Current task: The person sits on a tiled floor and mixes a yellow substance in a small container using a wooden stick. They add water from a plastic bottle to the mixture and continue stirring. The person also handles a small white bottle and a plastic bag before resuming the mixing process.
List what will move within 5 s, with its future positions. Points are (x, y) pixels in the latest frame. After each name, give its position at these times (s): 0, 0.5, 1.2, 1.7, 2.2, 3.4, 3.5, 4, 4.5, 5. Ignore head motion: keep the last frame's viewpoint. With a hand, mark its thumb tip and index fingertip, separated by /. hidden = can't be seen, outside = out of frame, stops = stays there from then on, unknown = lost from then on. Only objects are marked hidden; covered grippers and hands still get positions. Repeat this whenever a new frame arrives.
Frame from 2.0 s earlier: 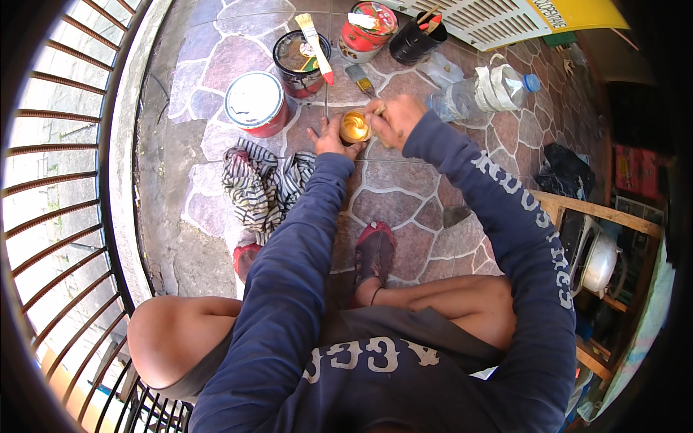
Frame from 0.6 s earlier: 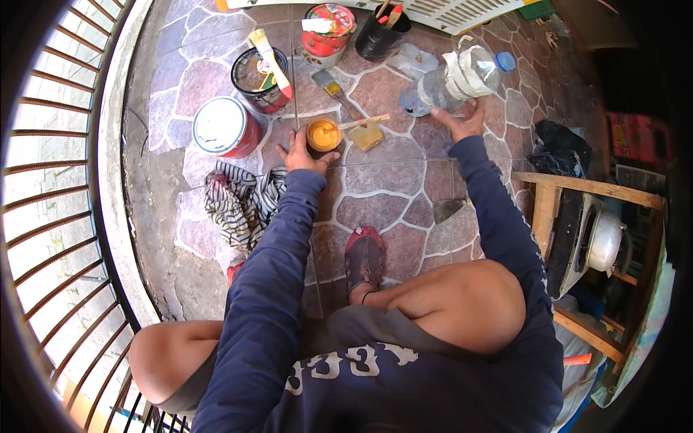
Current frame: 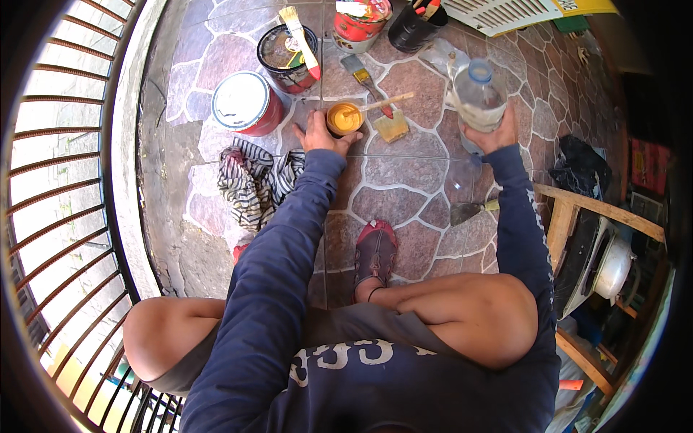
large clear plastic bottle with blue neck: (479, 100) (435, 131) (423, 126) stops
right hand: (462, 123)/(491, 88) (446, 155)/(446, 108) (437, 152)/(431, 102) stops

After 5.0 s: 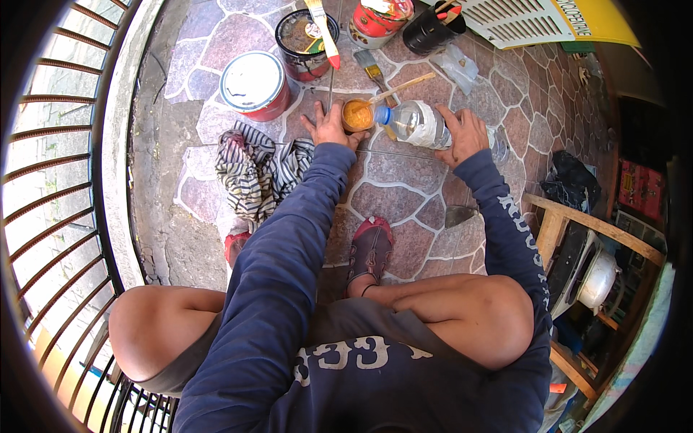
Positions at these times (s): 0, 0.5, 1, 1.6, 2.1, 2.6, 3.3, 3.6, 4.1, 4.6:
large clear plastic bottle with blue neck: (433, 127) (434, 127) (434, 126) (434, 126) (448, 107) (484, 86) (479, 97) stops
translucent plastic bag: (457, 67) (457, 67) (457, 67) (457, 67) (457, 67) (457, 67) (456, 63) (453, 63) (505, 177) (529, 176)
left hand: (367, 136)/(343, 102) (367, 136)/(342, 103) (367, 135)/(342, 102) (367, 135)/(342, 103) (366, 137)/(337, 103) (357, 142)/(325, 102) (334, 207)/(326, 211) (381, 211)/(375, 206) (508, 204)/(499, 182) (544, 162)/(542, 147)
right hand: (441, 153)/(440, 105) (441, 153)/(440, 104) (442, 152)/(439, 104) (439, 151)/(438, 105) (444, 132)/(466, 91) (443, 99)/(472, 78) (452, 87)/(460, 64) (455, 79)/(461, 68) (495, 207)/(497, 190) (548, 189)/(543, 168)

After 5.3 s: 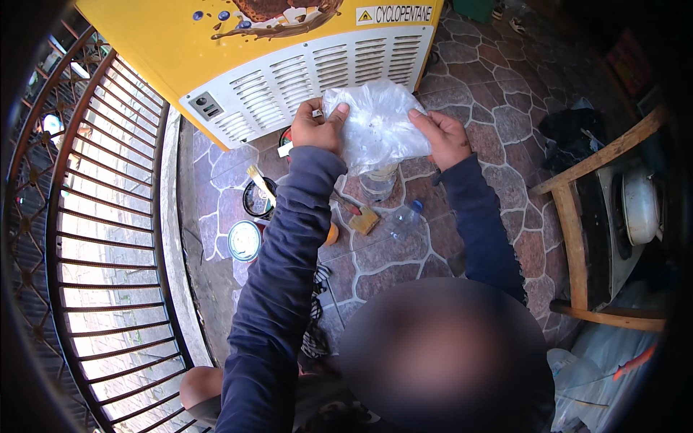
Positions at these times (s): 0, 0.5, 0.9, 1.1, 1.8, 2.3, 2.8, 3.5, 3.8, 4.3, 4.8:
translucent plastic bag: (377, 124) (394, 143) (396, 144) (387, 139) (387, 139) (387, 139) (387, 139) (391, 135) (391, 137) (394, 141) (403, 162)
tan rubber band: hidden hidden (435, 146) (445, 176) (383, 230) (364, 221) (373, 228) (425, 128) (373, 135) (401, 160) (428, 186)
left hand: (349, 107)/(333, 105) (404, 148)/(392, 122) (406, 142)/(381, 121) (401, 138)/(366, 104) (376, 229)/(378, 225) (358, 226)/(363, 222) (368, 233)/(377, 235) (390, 133)/(380, 104) (403, 160)/(391, 124) (400, 136)/(401, 115) (400, 137)/(390, 131)
right hand: (413, 115)/(409, 128) (408, 129)/(406, 137) (437, 132)/(417, 137) (464, 160)/(431, 157) (402, 227)/(387, 202) (381, 231)/(381, 209) (377, 237)/(370, 227) (428, 132)/(413, 124) (379, 146)/(372, 125) (384, 147)/(395, 120) (467, 239)/(465, 245)

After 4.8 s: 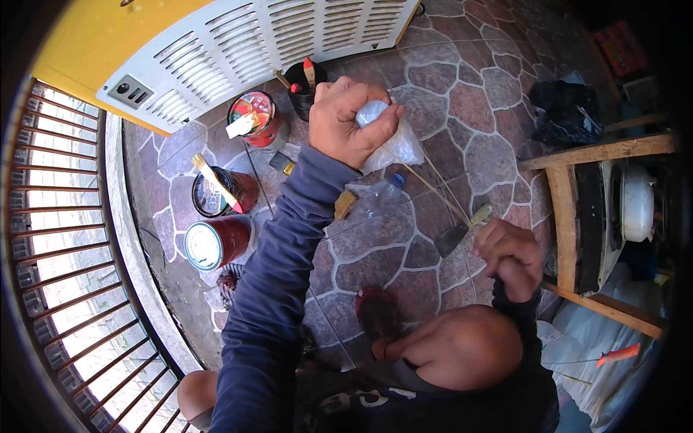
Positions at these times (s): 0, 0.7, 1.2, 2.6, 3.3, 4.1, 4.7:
large clear plastic bottle with blue neck: (374, 168) (370, 142) (365, 143) (387, 155) (379, 172) (366, 156) (350, 136)
translucent plastic bag: (388, 136) (369, 120) (372, 121) (389, 129) (406, 130) (383, 119) (365, 111)
tan rubber band: (435, 187) (387, 128) (375, 106) (424, 132) (401, 132) (381, 120) hidden
left hand: (395, 114)/(379, 104) (392, 137)/(364, 89) (389, 136)/(363, 85) (402, 138)/(375, 112) (424, 144)/(381, 112) (400, 133)/(376, 104) (382, 132)/(359, 89)
right hand: (486, 265)/(480, 267) (371, 143)/(387, 95) (379, 87)/(392, 92) (452, 123)/(445, 94) (402, 148)/(418, 111) (375, 142)/(392, 103) (363, 128)/(368, 90)

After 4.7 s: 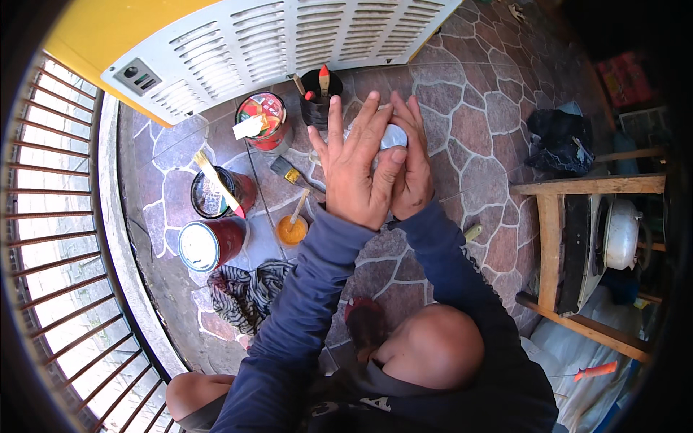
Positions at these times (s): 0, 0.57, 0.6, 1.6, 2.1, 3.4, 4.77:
small clear cup of yellow paint: (291, 229) (291, 229) (291, 229) (291, 229) (291, 229) (305, 216) (232, 215)
wooden stirring stick: (300, 206) (300, 206) (300, 206) (300, 206) (300, 206) (288, 228) (122, 324)
large clear plastic bottle with blue neck: (376, 160) (384, 155) (385, 156) (383, 147) (379, 72) (396, 59) (396, 59)
translucent plastic bag: (392, 137) (396, 141) (396, 140) (408, 129) (394, 41) (403, 35) (403, 35)
left hand: (401, 157)/(382, 110) (411, 157)/(380, 113) (411, 157)/(385, 114) (417, 119)/(385, 88) (153, 213)/(147, 188) (322, 233)/(288, 207) (262, 235)/(203, 197)
right hand: (382, 150)/(390, 112) (381, 160)/(403, 113) (385, 157)/(401, 115) (377, 141)/(411, 99) (391, 41)/(437, 13) (283, 231)/(289, 222) (114, 316)/(122, 291)

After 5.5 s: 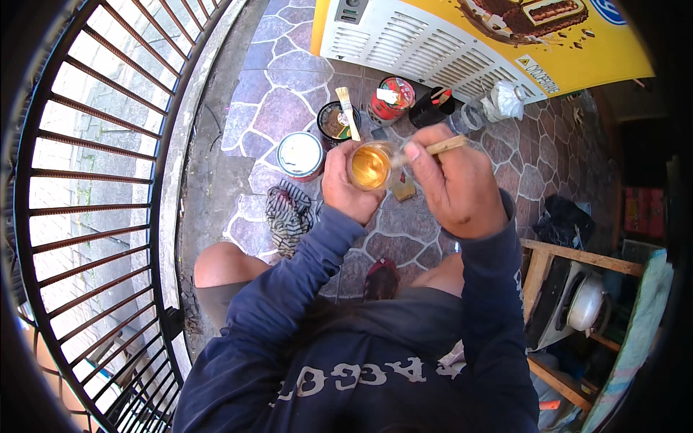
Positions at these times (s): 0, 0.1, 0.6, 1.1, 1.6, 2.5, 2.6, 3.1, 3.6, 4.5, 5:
small clear cup of yellow paint: (369, 167) (369, 166) (364, 168) (365, 171) (363, 169) (363, 169) (363, 169) (365, 170) (364, 170) (356, 173) (362, 170)
wooden stirring stick: (431, 150) (413, 161) (402, 153) (403, 156) (399, 155) (396, 149) (390, 164) (391, 166) (385, 170) (410, 180) (374, 225)
left hand: (385, 178)/(359, 145) (385, 178)/(359, 145) (378, 177)/(353, 146) stops
right hand: (412, 148)/(412, 144) (405, 161)/(405, 155) (396, 157)/(395, 153) (397, 154)/(396, 153) (394, 157)/(394, 153) (395, 155)/(394, 152) (396, 158)/(393, 153) (395, 157)/(394, 154) (389, 166)/(388, 159) (380, 181)/(380, 165) (377, 191)/(380, 179)

